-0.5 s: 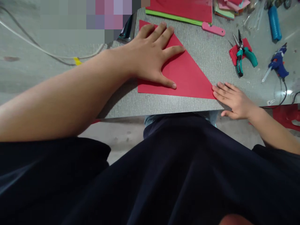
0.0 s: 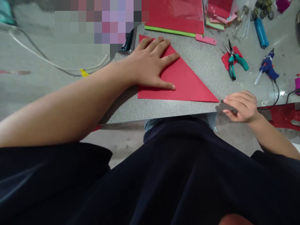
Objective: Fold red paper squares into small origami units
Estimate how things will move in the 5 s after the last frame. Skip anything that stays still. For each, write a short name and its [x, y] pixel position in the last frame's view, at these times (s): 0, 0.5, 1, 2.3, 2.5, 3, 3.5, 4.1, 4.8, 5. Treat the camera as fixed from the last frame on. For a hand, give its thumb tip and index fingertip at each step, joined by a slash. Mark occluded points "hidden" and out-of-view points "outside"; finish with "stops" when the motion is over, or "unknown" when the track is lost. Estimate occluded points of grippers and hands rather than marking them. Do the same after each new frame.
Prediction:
red paper sheet: [174, 74] [181, 80] [165, 30] [184, 78] [184, 80] [187, 78] [177, 69] [175, 72] [179, 76] [178, 77]
left hand: [175, 89]/[180, 54] [179, 79]/[174, 47] [159, 45]/[164, 65] [173, 99]/[176, 88] [165, 93]/[169, 93] [171, 98]/[178, 84] [172, 98]/[178, 82] [171, 98]/[176, 90] [174, 104]/[175, 77] [174, 103]/[176, 77]
right hand: [219, 113]/[215, 103] [180, 70]/[181, 56] [177, 79]/[173, 79] [191, 73]/[192, 83] [190, 76]/[192, 86] [194, 77]/[192, 80] [179, 76]/[174, 67] [185, 78]/[172, 70] [188, 78]/[173, 68] [189, 78]/[174, 68]

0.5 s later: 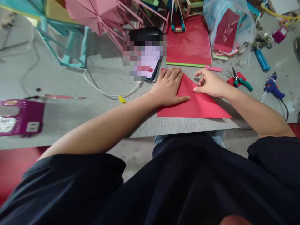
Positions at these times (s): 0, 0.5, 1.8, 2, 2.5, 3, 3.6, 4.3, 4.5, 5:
red paper sheet: [191, 99] [184, 70] [194, 98] [194, 100] [196, 98] [188, 91] [187, 93] [190, 97] stops
left hand: [189, 98]/[186, 74] [181, 84]/[180, 92] [185, 116]/[187, 107] [179, 113]/[182, 113] [182, 115]/[189, 103] [183, 115]/[189, 102] [183, 115]/[187, 108] [185, 120]/[187, 97] stops
right hand: [191, 91]/[192, 80] [189, 102]/[186, 101] [200, 95]/[201, 103] [200, 97]/[201, 105] [203, 98]/[201, 100] [190, 97]/[186, 90] [195, 98]/[185, 92] [198, 98]/[185, 91] [198, 98]/[186, 91] [197, 97]/[188, 90]

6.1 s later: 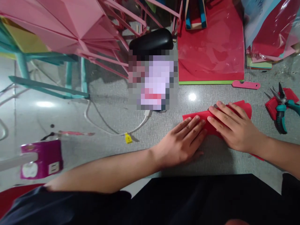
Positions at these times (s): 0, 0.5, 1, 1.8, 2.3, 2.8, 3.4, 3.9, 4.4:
left hand: [204, 150]/[205, 131] [203, 149]/[200, 138] [204, 151]/[200, 139] [205, 155]/[203, 142] [205, 152]/[204, 135] [204, 151]/[202, 128] stops
right hand: [220, 126]/[207, 118] [212, 131]/[207, 118] [214, 129]/[205, 117] [220, 127]/[205, 120] [221, 128]/[204, 119] [218, 127]/[202, 115] [213, 131]/[202, 113] stops

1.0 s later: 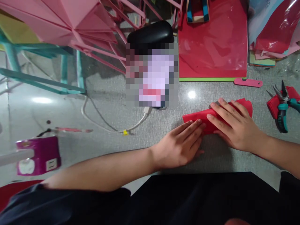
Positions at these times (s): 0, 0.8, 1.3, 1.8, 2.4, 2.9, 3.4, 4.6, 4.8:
red paper sheet: [210, 125] [210, 126] [210, 127] [210, 126] [209, 126] [209, 126] [209, 126] [221, 122] [221, 123]
left hand: [204, 149]/[201, 137] [205, 153]/[204, 140] [205, 150]/[204, 133] [204, 149]/[202, 126] [204, 148]/[202, 126] [204, 147]/[200, 125] [203, 145]/[201, 124] [199, 143]/[202, 124] [200, 144]/[199, 123]
right hand: [215, 127]/[205, 115] [221, 125]/[206, 118] [221, 126]/[205, 117] [219, 126]/[203, 113] [213, 129]/[203, 111] [213, 129]/[203, 112] [213, 129]/[202, 112] [216, 130]/[229, 96] [217, 132]/[232, 96]

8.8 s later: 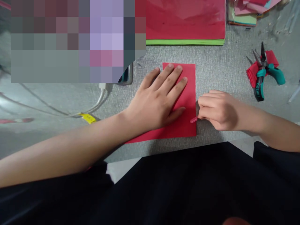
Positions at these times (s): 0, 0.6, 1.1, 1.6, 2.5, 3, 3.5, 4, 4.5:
red paper sheet: [177, 122] [176, 124] [177, 122] [179, 122] [188, 114] [201, 110] [194, 121] [183, 109] [190, 99]
pink folding knife: [195, 119] [194, 136] [196, 128] [198, 75] [221, 62] stops
left hand: [181, 107]/[189, 79] [180, 107]/[189, 78] [179, 107]/[188, 80] [179, 107]/[188, 82] [180, 126]/[184, 100] [185, 122]/[188, 116] [182, 120]/[192, 106] unknown
right hand: [199, 110]/[204, 118] [195, 128]/[202, 133] [199, 121]/[202, 126] [203, 78]/[201, 86] [200, 92]/[196, 91] [218, 88]/[211, 97] [210, 104]/[201, 110] [221, 85]/[219, 89] [217, 93]/[211, 93]

